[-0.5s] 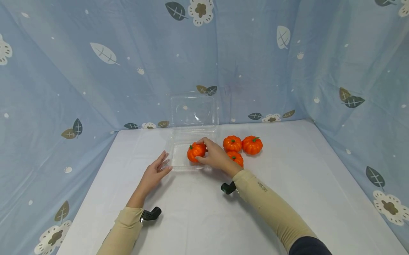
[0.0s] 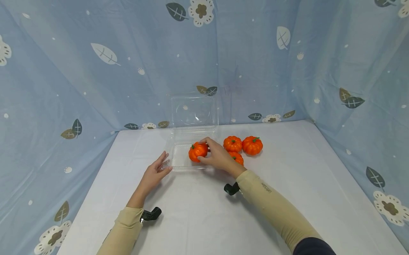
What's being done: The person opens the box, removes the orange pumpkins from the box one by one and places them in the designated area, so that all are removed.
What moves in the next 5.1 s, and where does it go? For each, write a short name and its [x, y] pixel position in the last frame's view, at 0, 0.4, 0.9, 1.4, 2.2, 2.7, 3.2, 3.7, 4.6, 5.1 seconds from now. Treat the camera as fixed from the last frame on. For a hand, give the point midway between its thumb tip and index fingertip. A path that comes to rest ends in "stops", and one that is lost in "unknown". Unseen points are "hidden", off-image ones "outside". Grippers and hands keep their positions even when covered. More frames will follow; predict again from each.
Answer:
small orange pumpkin: [198, 152] [201, 151] [207, 148] [218, 147] [241, 148] [253, 152] [256, 159] [255, 162] stops
right hand: [197, 152] [201, 151] [207, 148] [219, 147] [244, 147] [257, 153] [260, 160] [261, 166] stops

